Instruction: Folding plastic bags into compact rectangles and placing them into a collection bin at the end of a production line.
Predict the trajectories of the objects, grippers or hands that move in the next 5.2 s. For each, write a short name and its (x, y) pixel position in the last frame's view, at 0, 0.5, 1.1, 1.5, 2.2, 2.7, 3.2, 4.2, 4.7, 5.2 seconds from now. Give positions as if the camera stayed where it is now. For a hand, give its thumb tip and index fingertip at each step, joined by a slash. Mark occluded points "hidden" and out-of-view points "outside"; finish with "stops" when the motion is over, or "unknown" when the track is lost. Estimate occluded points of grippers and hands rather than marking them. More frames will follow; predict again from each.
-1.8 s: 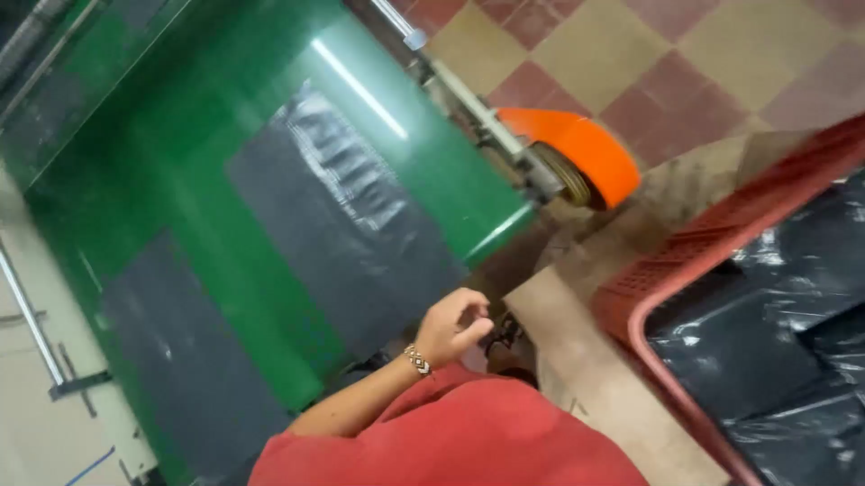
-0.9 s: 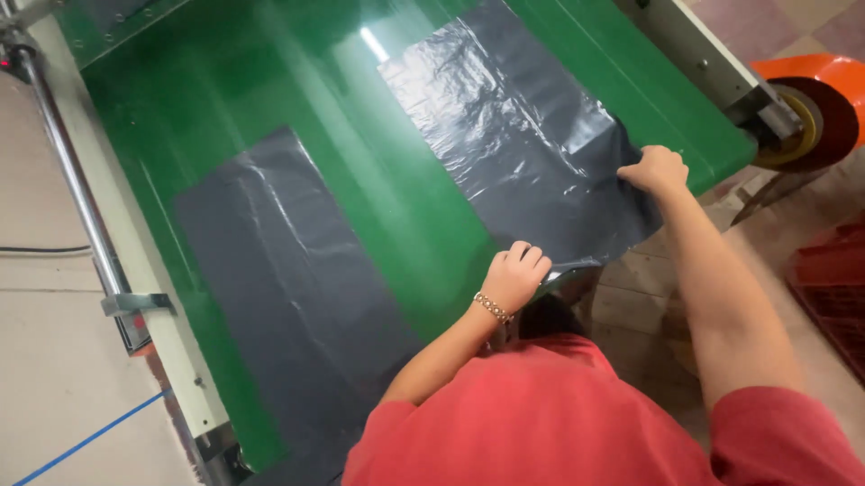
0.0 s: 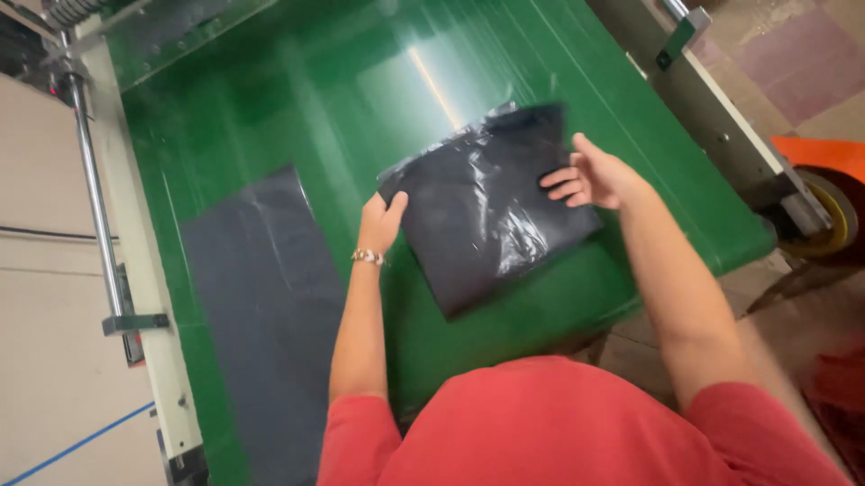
dark gray plastic bag: (489, 209) (485, 209) (485, 218) (489, 239) (495, 236) (526, 252) (554, 236) stops
dark gray plastic bag: (268, 324) (268, 324) (268, 324) (268, 324) (268, 324) (268, 324) (268, 324) (283, 320) (283, 268) (307, 249)
left hand: (402, 200)/(404, 197) (406, 193)/(387, 190) (409, 215)/(450, 208) (394, 247)/(412, 237) (485, 285)/(457, 239) (516, 299)/(502, 292) (517, 229)/(500, 234) (313, 474)/(293, 440) (180, 295)/(173, 291) (210, 228)/(190, 223)
right hand: (574, 137)/(545, 175) (509, 144)/(512, 110) (508, 162)/(500, 139) (568, 238)/(557, 233) (510, 230)/(524, 187) (519, 314)/(500, 297) (571, 258)/(564, 248) (380, 433)/(353, 410) (307, 244)/(310, 242) (299, 187)/(300, 158)

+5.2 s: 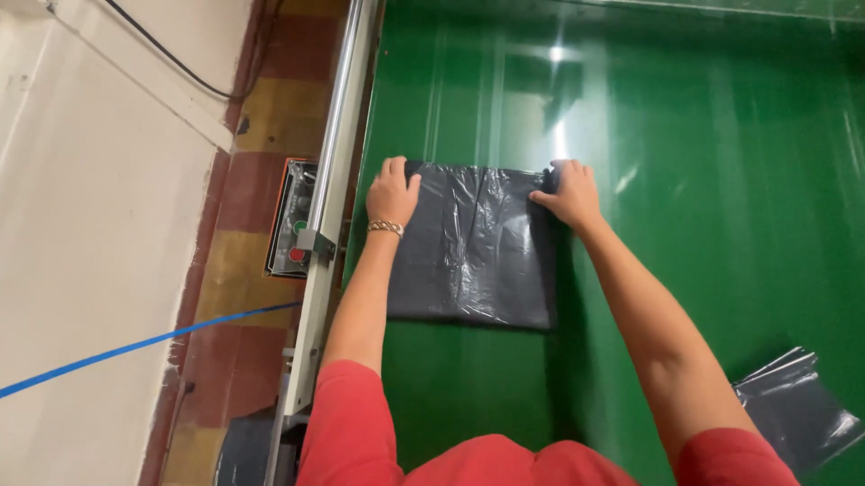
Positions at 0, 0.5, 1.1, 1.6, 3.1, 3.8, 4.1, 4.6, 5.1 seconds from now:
dark gray plastic bag: (797, 409) (797, 409) (797, 409) (797, 409) (797, 409) (779, 411) outside outside outside
dark gray plastic bag: (473, 246) (473, 237) (469, 284) (487, 318) (795, 432) (792, 411) outside outside outside
left hand: (419, 180)/(405, 163) (452, 213)/(470, 217) (402, 299)/(388, 270) (453, 380)/(448, 379) (756, 391)/(744, 370) (761, 373)/(745, 346) outside outside outside
right hand: (535, 195)/(554, 167) (530, 198)/(533, 182) (536, 320)/(523, 309) (458, 380)/(450, 356) (799, 446)/(862, 443) (800, 428)/outside outside outside outside

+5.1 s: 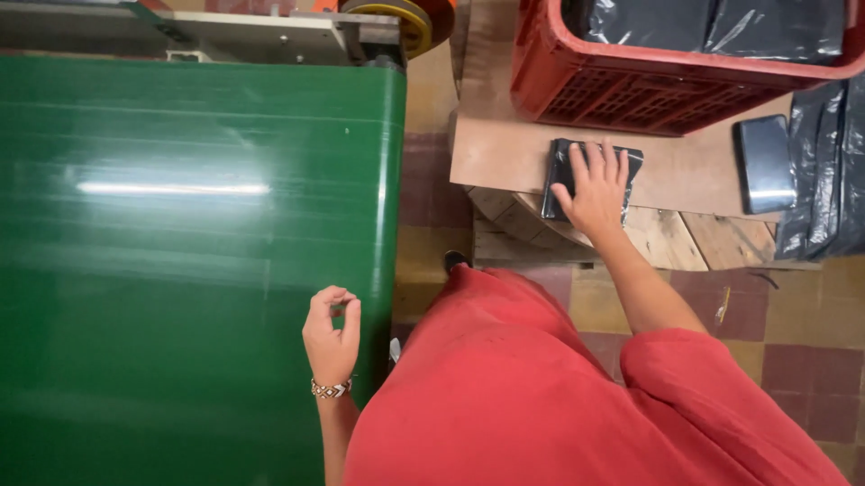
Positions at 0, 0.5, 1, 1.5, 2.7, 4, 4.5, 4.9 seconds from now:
dark gray plastic bag: (591, 180) (574, 167) stops
dark gray plastic bag: hidden hidden hidden outside outside (183, 296) (137, 355) (212, 297)
left hand: (353, 300)/(344, 293) (351, 328)/(346, 321) (335, 406)/(330, 405) outside (340, 462)/(336, 469) (359, 328)/(328, 331) (316, 395)/(309, 389) (155, 375)/(155, 373)
right hand: (553, 182)/(580, 146) (538, 194)/(555, 146) (441, 229)/(434, 216) (334, 389)/(317, 372) (309, 309)/(305, 302) (296, 188)/(277, 148) (314, 210)/(285, 200) (213, 195)/(216, 179)

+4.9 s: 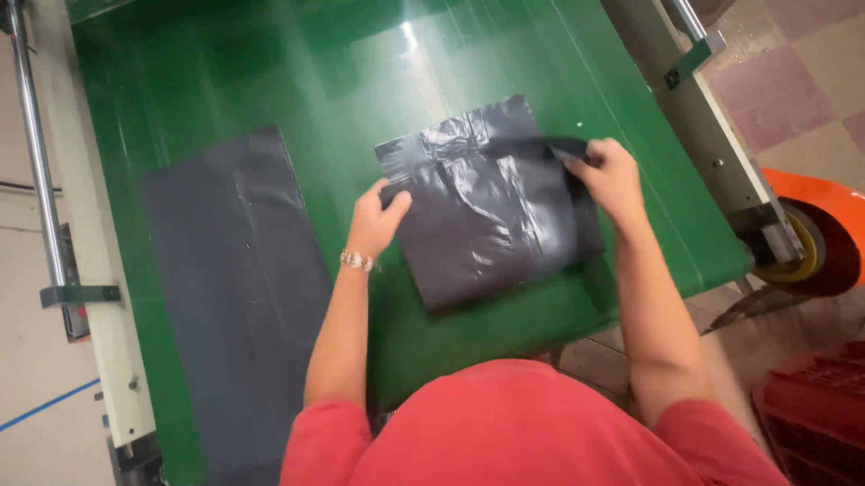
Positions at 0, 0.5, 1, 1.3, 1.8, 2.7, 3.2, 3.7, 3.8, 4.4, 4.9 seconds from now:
dark gray plastic bag: (489, 209) (483, 189) (473, 200) (485, 219) (498, 218) (514, 231) (527, 230) (520, 233) stops
dark gray plastic bag: (241, 304) (241, 304) (241, 304) (241, 304) (241, 304) (241, 304) (241, 304) (241, 304) (241, 304) (229, 263) (262, 219)
left hand: (409, 198)/(402, 193) (400, 159)/(385, 156) (405, 182)/(443, 185) (377, 213)/(413, 206) (489, 232)/(475, 198) (466, 218)/(479, 239) (497, 221)/(471, 215) (370, 423)/(341, 374) (335, 439)/(308, 393) (173, 337)/(168, 329) (172, 182)/(165, 182)
right hand: (568, 166)/(584, 164) (512, 126)/(524, 84) (517, 140)/(516, 129) (559, 225)/(554, 221) (471, 219)/(474, 188) (526, 282)/(516, 282) (563, 264)/(565, 253) (400, 403)/(355, 373) (385, 415)/(334, 392) (311, 275)/(309, 265) (278, 139)/(287, 126)

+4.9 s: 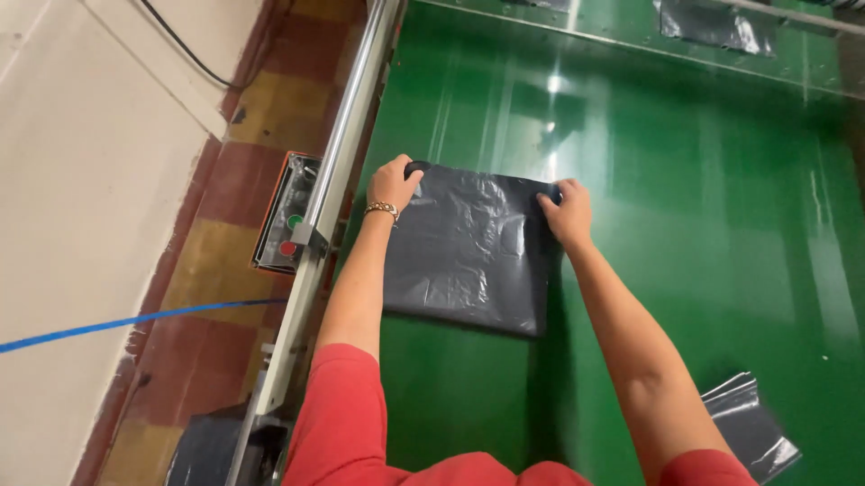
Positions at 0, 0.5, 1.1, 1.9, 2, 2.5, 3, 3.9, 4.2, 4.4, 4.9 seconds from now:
dark gray plastic bag: (746, 425) (746, 425) (746, 425) (746, 425) (746, 425) (746, 425) (746, 425) (737, 434) outside outside outside
dark gray plastic bag: (470, 248) (465, 242) (459, 279) (472, 363) (474, 343) (483, 323) (671, 434) (735, 428) outside outside outside
left hand: (422, 173)/(413, 168) (438, 196)/(450, 211) (391, 268)/(368, 236) (460, 362)/(455, 377) (451, 318)/(455, 352) (466, 312)/(451, 302) (659, 421)/(651, 403) (718, 396)/(714, 375) outside outside outside
right hand: (538, 195)/(552, 188) (522, 198)/(531, 185) (519, 321)/(514, 317) (469, 419)/(459, 405) (487, 399)/(478, 391) (501, 340)/(497, 329) (675, 448)/(721, 435) (746, 452)/(834, 450) outside outside outside

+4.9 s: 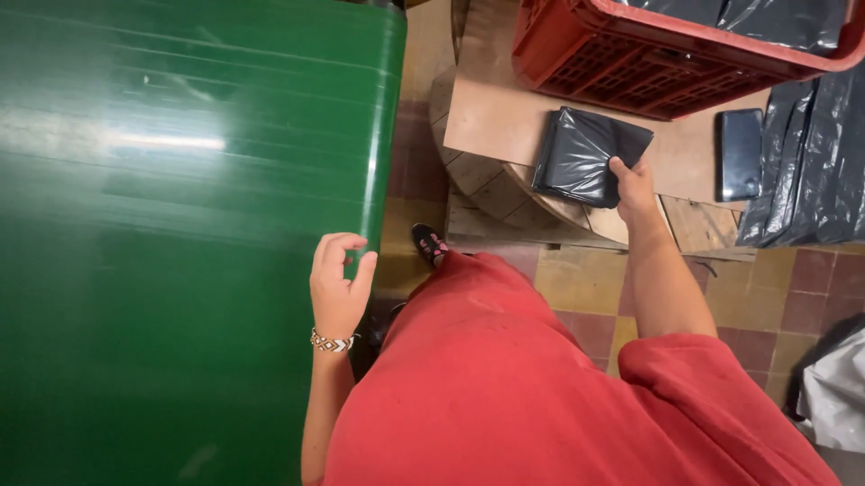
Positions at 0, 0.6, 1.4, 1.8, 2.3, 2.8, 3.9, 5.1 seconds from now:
left hand: (371, 248)/(363, 244) (354, 262)/(347, 257) (329, 328)/(329, 325) (340, 315)/(340, 309) (341, 328)/(341, 323) (305, 375)/(304, 374) (275, 451)/(279, 453) (298, 388)/(298, 388)
right hand: (611, 155)/(618, 141) (545, 156)/(579, 109) (528, 164)/(559, 112) (519, 164)/(555, 113) (521, 162)/(557, 111) (389, 213)/(384, 192) (274, 350)/(241, 326) (293, 270)/(286, 261)

